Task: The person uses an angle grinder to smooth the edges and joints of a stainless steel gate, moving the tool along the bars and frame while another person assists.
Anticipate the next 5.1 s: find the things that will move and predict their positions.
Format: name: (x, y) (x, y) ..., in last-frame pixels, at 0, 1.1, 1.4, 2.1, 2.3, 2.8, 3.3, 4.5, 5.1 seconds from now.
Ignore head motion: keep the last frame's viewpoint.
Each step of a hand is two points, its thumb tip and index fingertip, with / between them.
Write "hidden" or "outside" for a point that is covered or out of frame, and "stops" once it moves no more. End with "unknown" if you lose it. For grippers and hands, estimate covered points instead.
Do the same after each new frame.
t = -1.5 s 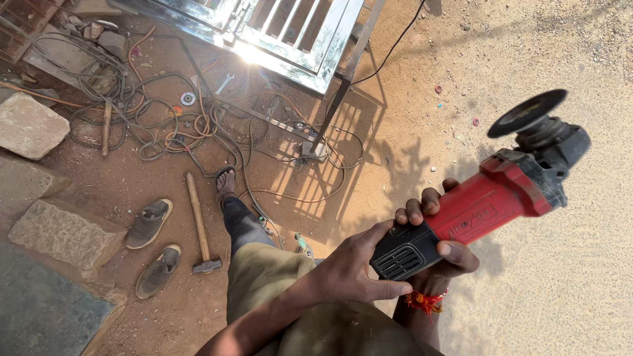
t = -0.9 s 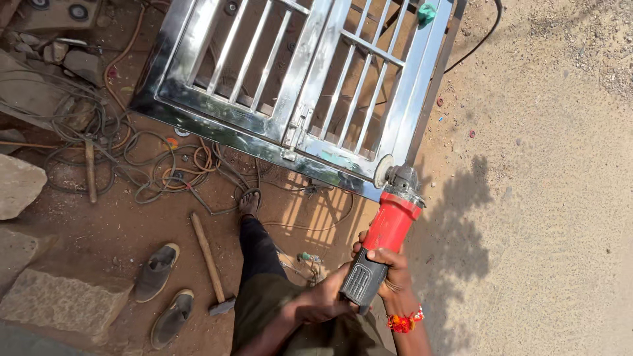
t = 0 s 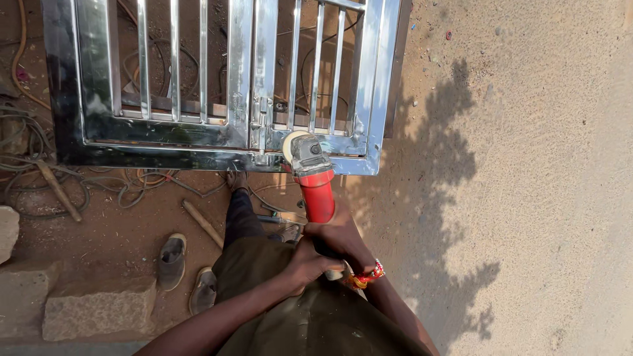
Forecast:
red angle grinder: (316, 192) (349, 193) (330, 196) (307, 191) (308, 189) (304, 183) (305, 179) (310, 190) (309, 193)
left hand: (342, 265)/(341, 246) (345, 264)/(344, 243) (345, 264)/(348, 249) (333, 260)/(333, 249) (331, 261)/(332, 252) (330, 257)/(331, 248) (335, 251)/(335, 232) (334, 261)/(331, 252) (328, 264)/(327, 254)
right hand: (307, 228)/(314, 203) (327, 217)/(339, 210) (317, 224)/(329, 198) (297, 221)/(309, 194) (296, 219)/(312, 196) (295, 212)/(309, 186) (296, 206)/(309, 179) (301, 218)/(313, 195) (298, 217)/(313, 196)

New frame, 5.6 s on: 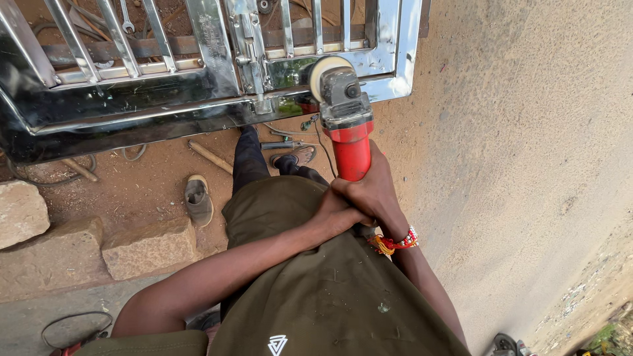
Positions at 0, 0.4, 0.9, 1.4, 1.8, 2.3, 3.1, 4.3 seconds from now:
red angle grinder: (351, 141) (354, 132) (378, 113) (363, 110) (363, 110) (365, 110) (332, 114) (337, 124)
left hand: (372, 221)/(369, 205) (375, 212)/(373, 191) (388, 201)/(383, 185) (394, 190)/(382, 159) (389, 186)/(382, 173) (393, 187)/(391, 176) (376, 183)/(372, 172) (358, 201)/(358, 191)
right hand: (337, 182)/(349, 149) (340, 172)/(354, 144) (356, 152)/(383, 122) (343, 136)/(369, 107) (347, 135)/(370, 112) (353, 137)/(379, 115) (330, 145)/(352, 119) (326, 159)/(353, 141)

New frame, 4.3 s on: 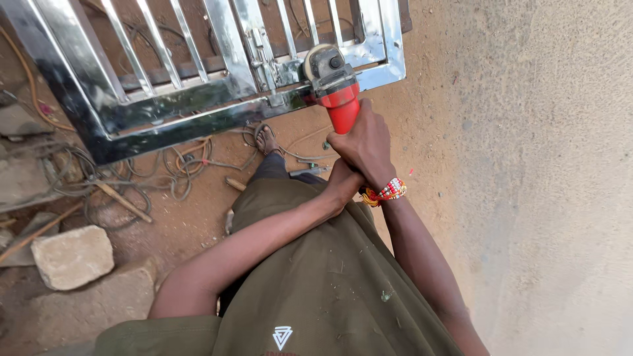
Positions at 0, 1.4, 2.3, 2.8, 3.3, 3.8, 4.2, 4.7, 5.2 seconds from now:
red angle grinder: (341, 106) (353, 96) (343, 104) (328, 111) (317, 115) (345, 108) (365, 102) (369, 106) (363, 106)
left hand: (373, 177)/(373, 170) (369, 169)/(350, 143) (363, 176)/(353, 154) (349, 184)/(344, 169) (343, 184)/(336, 165) (360, 177)/(355, 161) (377, 166)/(367, 155) (377, 173)/(369, 157) (377, 171)/(372, 148)
right hand: (335, 135)/(356, 116) (339, 110)/(366, 95) (331, 117)/(358, 94) (316, 125)/(342, 108) (310, 128)/(334, 106) (335, 120)/(360, 107) (353, 107)/(381, 98) (358, 112)/(383, 107) (349, 119)/(377, 106)

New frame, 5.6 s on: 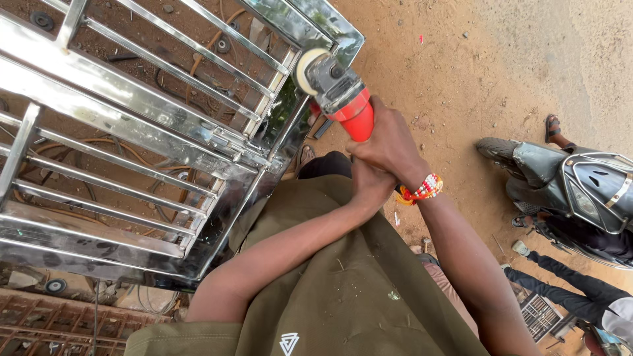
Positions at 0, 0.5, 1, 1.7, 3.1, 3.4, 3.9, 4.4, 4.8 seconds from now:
red angle grinder: (354, 114) (332, 155) (334, 159) (337, 148) (356, 129) (345, 147) (336, 162) (340, 154) (367, 119)
left hand: (406, 160)/(386, 142) (399, 187)/(386, 176) (399, 181)/(377, 166) (402, 177)/(382, 160) (408, 172)/(386, 154) (403, 175)/(381, 162) (397, 182)/(375, 168) (399, 175)/(377, 160) (424, 159)/(398, 139)
right hand: (353, 141)/(366, 108) (345, 186)/(345, 148) (352, 189)/(352, 155) (349, 179)/(352, 142) (359, 157)/(369, 124) (355, 176)/(360, 145) (352, 189)/(351, 156) (354, 185)/(355, 149) (371, 149)/(382, 118)

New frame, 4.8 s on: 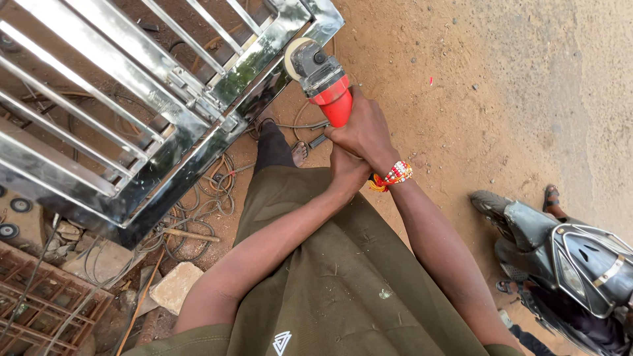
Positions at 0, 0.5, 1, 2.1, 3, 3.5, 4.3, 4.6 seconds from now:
red angle grinder: (333, 99) (363, 61) (353, 52) (324, 52) (313, 79) (293, 93) (282, 93) (320, 66)
left hand: (384, 153)/(365, 131) (401, 125)/(370, 98) (392, 112)/(368, 85) (377, 111)/(356, 91) (374, 126)/(352, 112) (363, 130)/(345, 119) (353, 129)/(335, 118) (383, 119)/(359, 102)
right hand: (329, 128)/(347, 100) (350, 83)/(368, 55) (339, 70)/(358, 43) (315, 75)/(334, 45) (308, 104)/(320, 66) (296, 120)/(304, 82) (289, 123)/(294, 82) (316, 96)/(332, 62)

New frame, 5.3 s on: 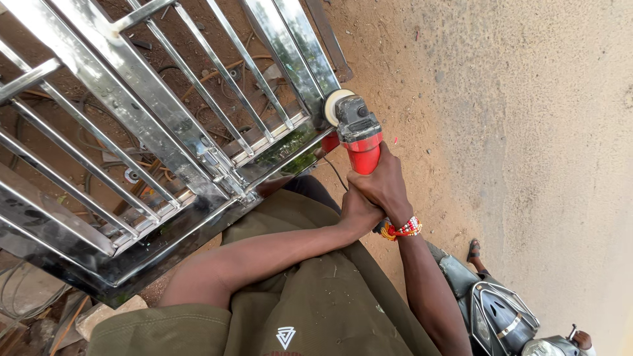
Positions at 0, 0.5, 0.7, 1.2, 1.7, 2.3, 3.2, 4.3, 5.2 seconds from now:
red angle grinder: (363, 151) (359, 148) (362, 139) (357, 104) (376, 70) (384, 80) (405, 110) (401, 121) (385, 138)
left hand: (394, 207)/(375, 179) (400, 191)/(383, 173) (409, 166)/(395, 149) (414, 99)/(397, 95) (437, 59)/(405, 62) (450, 26)/(431, 33) (467, 93)/(450, 93) (465, 117)/(434, 111) (447, 125)/(420, 122)
right hand: (352, 171)/(368, 150) (357, 165)/(368, 144) (369, 157)/(374, 129) (393, 124)/(375, 88) (386, 109)/(370, 81) (420, 93)/(399, 72) (427, 125)/(405, 117) (424, 149)/(409, 140) (410, 159)/(390, 151)

